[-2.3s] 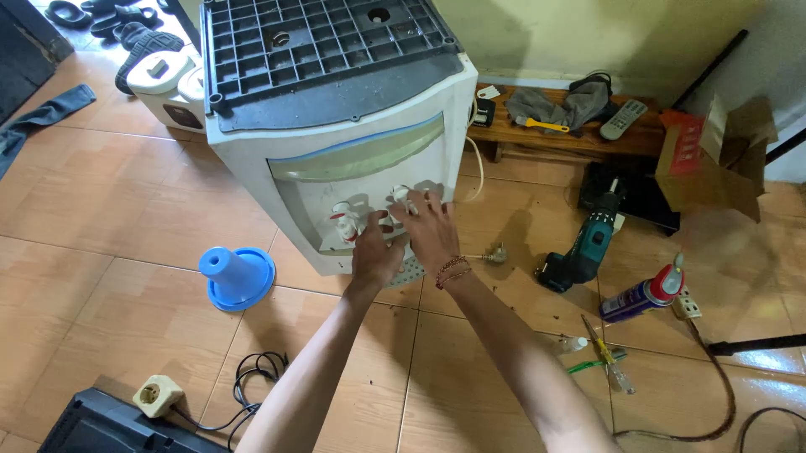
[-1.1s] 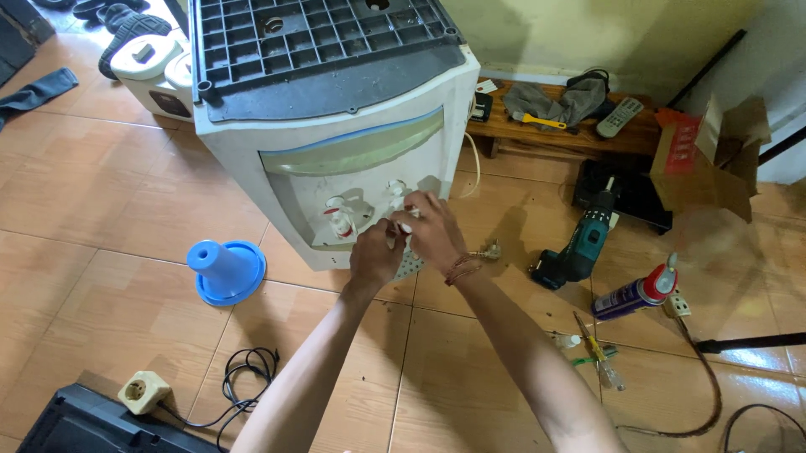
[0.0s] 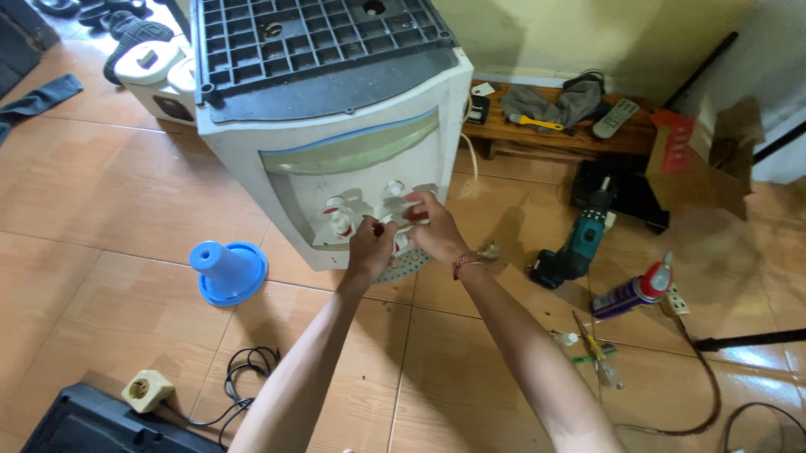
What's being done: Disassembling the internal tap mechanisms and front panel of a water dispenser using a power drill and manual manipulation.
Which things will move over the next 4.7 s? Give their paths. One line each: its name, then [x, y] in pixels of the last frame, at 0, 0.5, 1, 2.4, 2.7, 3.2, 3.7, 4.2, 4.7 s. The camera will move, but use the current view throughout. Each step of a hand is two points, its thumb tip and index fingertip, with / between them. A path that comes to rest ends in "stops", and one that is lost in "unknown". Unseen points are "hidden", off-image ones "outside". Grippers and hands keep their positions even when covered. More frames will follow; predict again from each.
white and red dispenser tap: [401, 237] [388, 228] [397, 247] [398, 247] [410, 235] [484, 233] [543, 216] [583, 265] [563, 274]
left hand: [397, 225]/[389, 230] [395, 243]/[386, 241] [390, 255]/[379, 237] [394, 259]/[382, 238] [411, 239]/[404, 228] [478, 241]/[480, 228] [536, 232]/[530, 212] [565, 280]/[564, 251] [544, 292]/[544, 262]
right hand: [412, 236]/[405, 201] [390, 183]/[404, 191] [392, 186]/[405, 187] [396, 186]/[404, 190] [418, 213]/[417, 222] [495, 215]/[494, 216] [556, 186]/[551, 195] [611, 224]/[601, 239] [605, 229]/[587, 238]

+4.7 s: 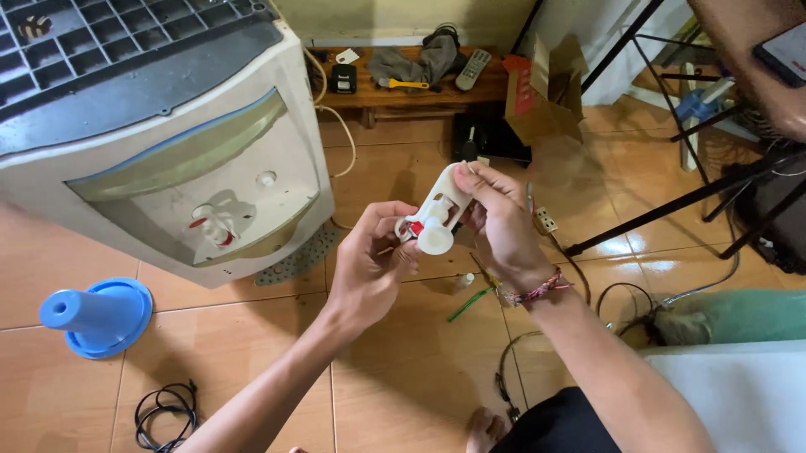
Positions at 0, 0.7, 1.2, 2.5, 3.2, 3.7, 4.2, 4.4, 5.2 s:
white and red dispenser tap: [436, 218] [385, 224] [374, 223] [384, 225] [365, 205] [366, 213] [372, 217] [377, 220] [408, 233]
left hand: [420, 239]/[416, 210] [359, 202]/[383, 205] [347, 203]/[373, 211] [366, 209]/[382, 211] [393, 236]/[363, 186] [388, 233]/[380, 214] [394, 240]/[388, 222] [399, 242]/[392, 222] [426, 269]/[425, 249]
right hand: [464, 167]/[452, 179] [413, 230]/[399, 216] [403, 229]/[390, 218] [389, 247]/[384, 231] [391, 232]/[393, 226] [383, 247]/[387, 243] [386, 235]/[394, 236] [387, 236]/[399, 234] [400, 215]/[400, 201]

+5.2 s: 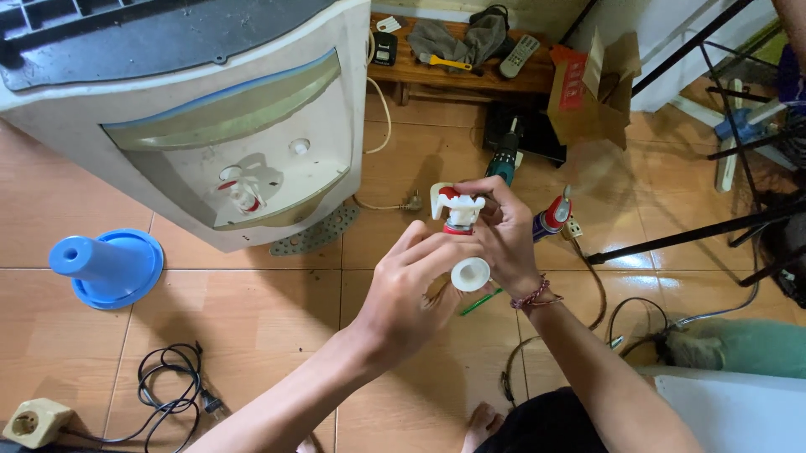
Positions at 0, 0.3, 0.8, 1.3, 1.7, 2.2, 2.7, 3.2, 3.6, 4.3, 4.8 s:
white and red dispenser tap: [462, 230] [447, 231] [434, 238] [473, 288] [453, 271] [402, 209] [386, 206] [375, 204] [391, 209] stops
small clear spray bottle: hidden hidden hidden [477, 288] [477, 280] [498, 242] [510, 271] [464, 250] [455, 272] stops
left hand: [485, 273]/[487, 252] [457, 254]/[471, 236] [444, 258]/[462, 249] [470, 312]/[492, 302] [455, 293]/[474, 281] [421, 230]/[427, 212] [414, 221]/[416, 207] [396, 237]/[402, 206] [411, 242]/[415, 215] [413, 244]/[420, 215] [410, 245]/[422, 217]
right hand: [450, 208]/[450, 193] [432, 230]/[429, 220] [454, 260]/[450, 245] [485, 293]/[481, 280] [485, 269]/[481, 262] [559, 195]/[530, 177] [526, 207]/[493, 183] [443, 260]/[437, 210] [430, 274]/[426, 236] [434, 272]/[430, 233] [432, 279]/[431, 244]

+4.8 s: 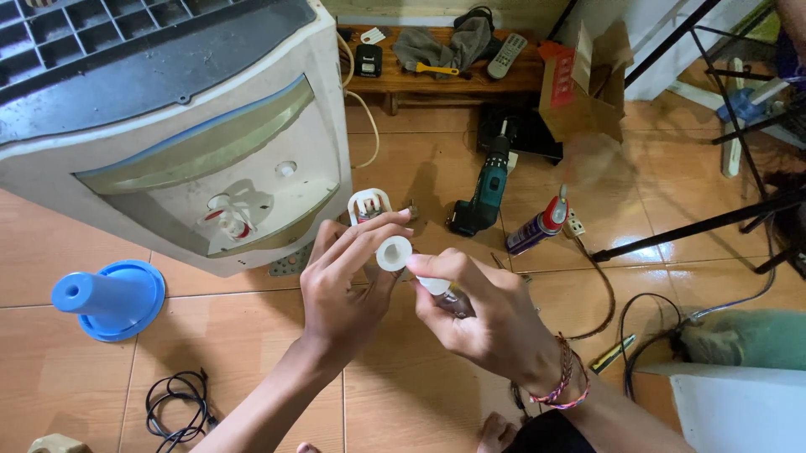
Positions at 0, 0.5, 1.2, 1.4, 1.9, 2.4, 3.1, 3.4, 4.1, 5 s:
white and red dispenser tap: [380, 228] [383, 227] [382, 227] [383, 228] [337, 186] [450, 59] [504, 109] [511, 116] [529, 133] [515, 145]
small clear spray bottle: [447, 294] [456, 275] [479, 271] [481, 273] [534, 252] [556, 262] [545, 276] [543, 279] [535, 270] [530, 262]
left hand: [400, 262]/[409, 235] [404, 259]/[410, 233] [400, 257]/[410, 231] [403, 258]/[411, 232] [373, 226]/[387, 196] [449, 146]/[517, 90] [494, 191]/[572, 144] [503, 198]/[584, 149] [528, 210]/[605, 176] [515, 208]/[580, 183]
right hand: [422, 296]/[417, 263] [421, 284]/[429, 231] [492, 230]/[460, 188] [499, 226]/[459, 191] [599, 240]/[615, 150] [588, 261]/[611, 152] [497, 252]/[551, 222] [498, 256]/[529, 228] [493, 252]/[557, 207] [491, 248]/[559, 224]

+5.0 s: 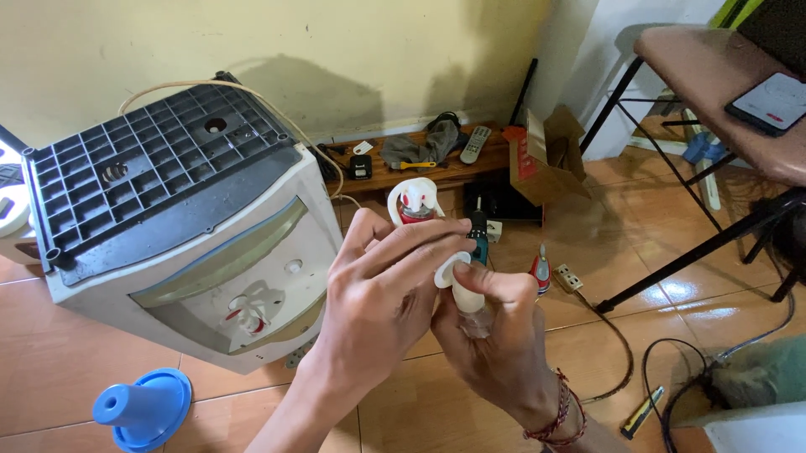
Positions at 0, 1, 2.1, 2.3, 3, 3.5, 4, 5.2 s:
white and red dispenser tap: [427, 229] [508, 345] [394, 198] [395, 199] [404, 203] [410, 206] [423, 215] [390, 210]
small clear spray bottle: [472, 306] [523, 275] [471, 295] [468, 296] [464, 295] [468, 295] [497, 290] [471, 299]
left hand: [440, 269]/[469, 246] [491, 334]/[512, 335] [387, 249]/[421, 213] [387, 251]/[422, 215] [394, 252]/[428, 220] [397, 258]/[425, 241] [401, 265]/[440, 243] [374, 212]/[382, 192]
right hand: [445, 300]/[482, 274] [478, 322]/[542, 245] [463, 287]/[484, 233] [459, 288]/[475, 236] [452, 290]/[471, 239] [458, 286]/[475, 236] [468, 274]/[488, 248] [440, 301]/[451, 254]

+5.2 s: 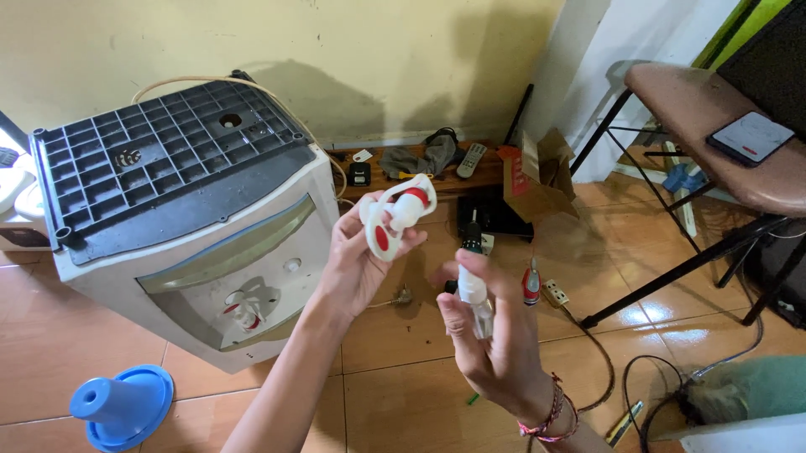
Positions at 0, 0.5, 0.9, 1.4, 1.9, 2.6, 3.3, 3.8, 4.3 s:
white and red dispenser tap: [398, 215] [432, 239] [442, 250] [445, 253] [443, 252] [427, 239] [415, 233] [414, 229] [421, 232]
small clear spray bottle: [476, 302] [476, 297] [476, 302] [482, 305] [481, 306] [492, 294] [493, 318] [495, 305] [508, 304]
left hand: [383, 215]/[391, 197] [427, 244]/[416, 233] [435, 260]/[423, 241] [441, 263]/[422, 244] [439, 262]/[422, 243] [418, 250]/[415, 210] [405, 241]/[399, 211] [402, 237]/[393, 211] [413, 244]/[398, 219]
right hand: [445, 303]/[460, 258] [446, 297]/[467, 254] [450, 292]/[469, 259] [452, 291]/[479, 264] [452, 297]/[475, 261] [458, 289]/[493, 248] [457, 302]/[490, 281] [459, 303]/[500, 260] [470, 299]/[515, 266]

